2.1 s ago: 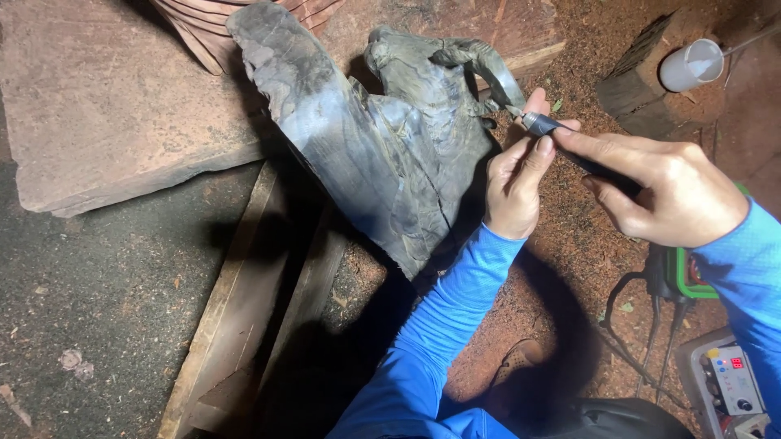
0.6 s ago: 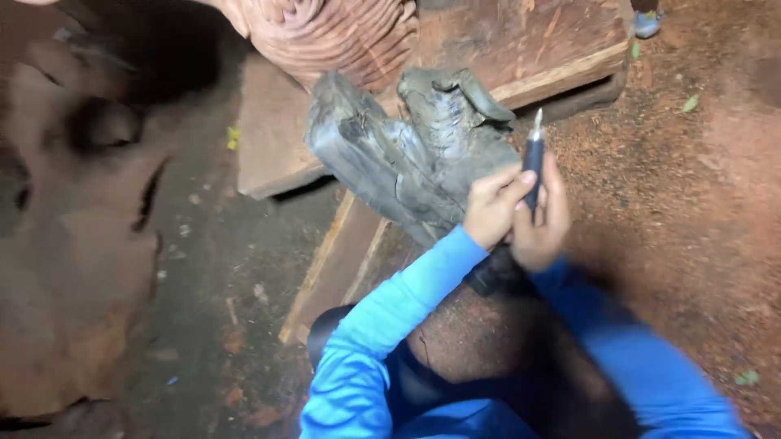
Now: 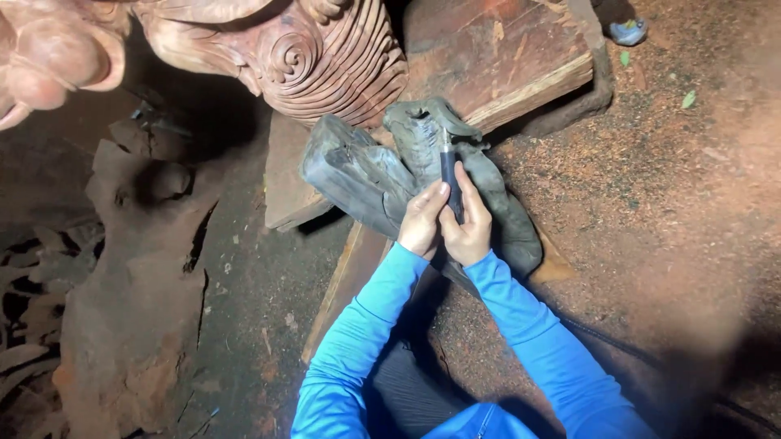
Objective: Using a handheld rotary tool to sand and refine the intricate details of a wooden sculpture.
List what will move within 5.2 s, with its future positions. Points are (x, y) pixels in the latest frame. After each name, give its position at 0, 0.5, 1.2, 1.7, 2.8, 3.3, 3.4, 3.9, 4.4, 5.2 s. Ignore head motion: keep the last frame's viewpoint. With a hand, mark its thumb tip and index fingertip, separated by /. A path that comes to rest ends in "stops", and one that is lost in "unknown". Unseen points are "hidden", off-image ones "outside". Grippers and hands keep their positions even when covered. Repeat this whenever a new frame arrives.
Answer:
black handheld rotary tool: (450, 178) (472, 184) (448, 192) (448, 192) (452, 192) (466, 205) (469, 202) (465, 203) (432, 192) (440, 193)
left hand: (447, 187)/(454, 180) (468, 193)/(476, 188) (444, 182)/(459, 183) (441, 176)/(456, 175) (449, 184)/(461, 179) (463, 195)/(471, 192) (464, 194)/(474, 191) (458, 196)/(466, 187) (424, 184)/(444, 188) (436, 189)/(448, 186)
right hand: (448, 204)/(461, 164) (467, 210)/(486, 168) (442, 221)/(443, 176) (444, 211)/(446, 167) (450, 222)/(447, 175) (455, 225)/(463, 183) (458, 224)/(470, 183) (454, 231)/(437, 189) (442, 216)/(418, 180) (446, 210)/(419, 183)

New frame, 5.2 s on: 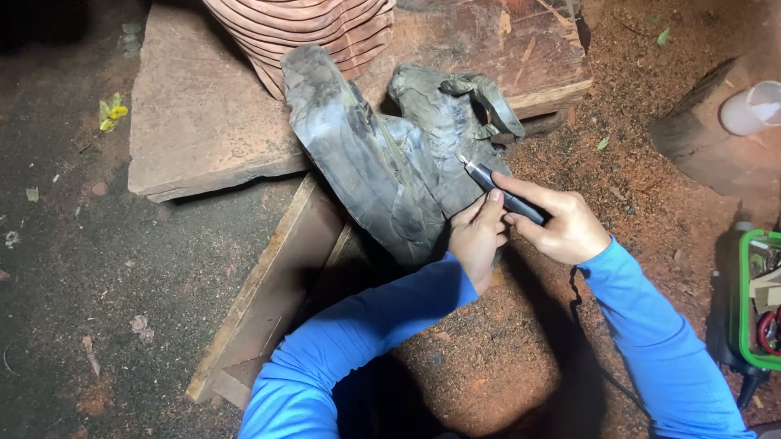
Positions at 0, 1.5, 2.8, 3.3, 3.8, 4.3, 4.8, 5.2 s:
black handheld rotary tool: (508, 198) (487, 173) (540, 180) (587, 191) (443, 193) (423, 181) (428, 179) (430, 181)
left hand: (501, 191)/(504, 188) (480, 157)/(481, 170) (512, 215)/(512, 203) outside (416, 166)/(424, 157) (399, 155)/(414, 157) (404, 171)/(421, 163) (404, 171)/(421, 165)
right hand: (515, 221)/(498, 180) (501, 196)/(469, 159) (529, 206)/(543, 159) (574, 224)/(602, 175) (449, 218)/(418, 177) (434, 200)/(396, 163) (447, 198)/(406, 164) (449, 203)/(404, 163)

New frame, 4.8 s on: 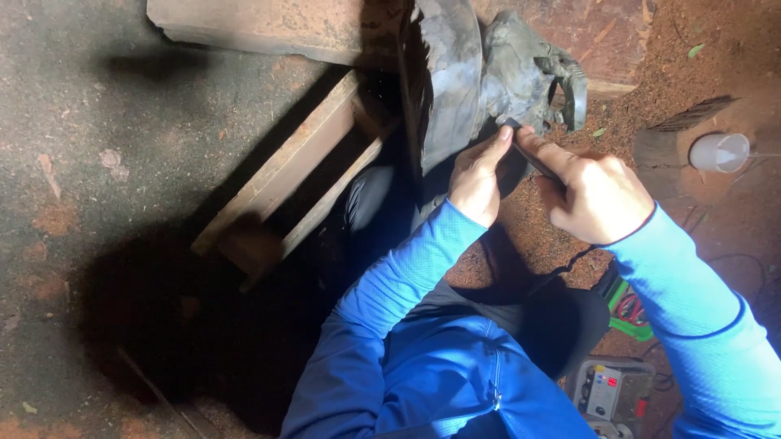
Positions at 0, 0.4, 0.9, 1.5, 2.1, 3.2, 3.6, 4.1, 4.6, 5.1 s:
black handheld rotary tool: (535, 156) (536, 159) (536, 157) (529, 162) (527, 169) (507, 192) (517, 233) (554, 165) (548, 169) (546, 172)
left hand: (507, 134)/(521, 132) (507, 136)/(523, 134) (523, 120)/(526, 128) (531, 121)/(526, 121) (529, 127)/(525, 125) (519, 157)/(519, 162) (525, 213)/(524, 207) (531, 146)/(533, 130) (512, 160)/(528, 145) (510, 162)/(527, 145)
right hand: (556, 186)/(530, 137) (555, 191)/(529, 135) (546, 184)/(527, 130) (521, 188)/(529, 139) (519, 189)/(521, 141) (494, 217)/(512, 170) (503, 257)/(519, 219) (556, 188)/(538, 145) (572, 190)/(533, 155) (574, 196)/(532, 156)

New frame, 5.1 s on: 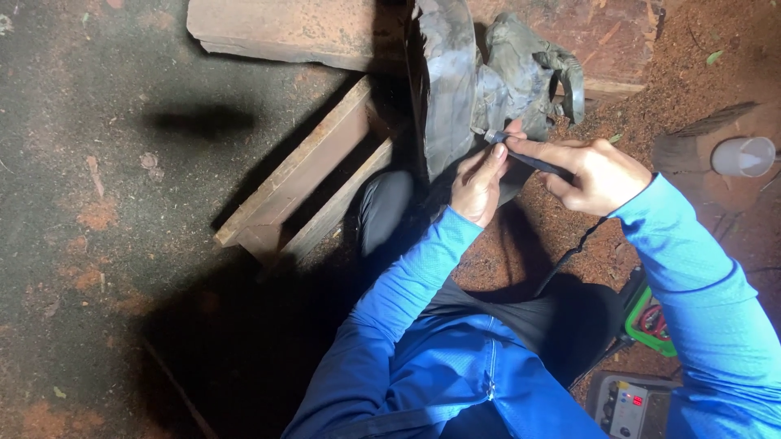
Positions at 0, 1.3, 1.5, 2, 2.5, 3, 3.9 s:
black handheld rotary tool: (536, 160) (532, 163) (533, 164) (539, 159) (543, 154) (550, 142) (550, 150)
left hand: (502, 150)/(518, 136) (499, 152)/(516, 136) (504, 148)/(516, 133) (512, 140)/(516, 127) (507, 145)/(521, 128) (513, 132)/(527, 122) (513, 142)/(525, 124)
right hand: (563, 181)/(521, 144) (562, 185)/(518, 147) (558, 181)/(518, 147) (549, 168)/(517, 142) (566, 176)/(524, 138) (569, 166)/(534, 124) (572, 171)/(534, 134)

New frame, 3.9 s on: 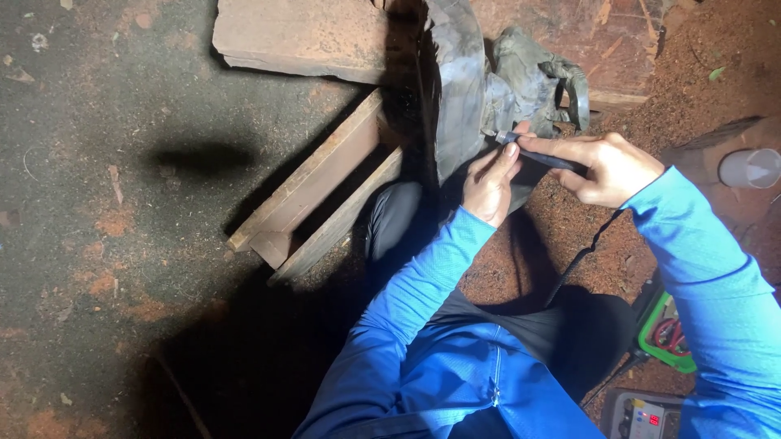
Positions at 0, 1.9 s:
black handheld rotary tool: (549, 157) (741, 180)
left hand: (513, 150)/(525, 133) (346, 371)/(336, 360)
right hand: (571, 177)/(533, 141) (733, 190)/(735, 180)

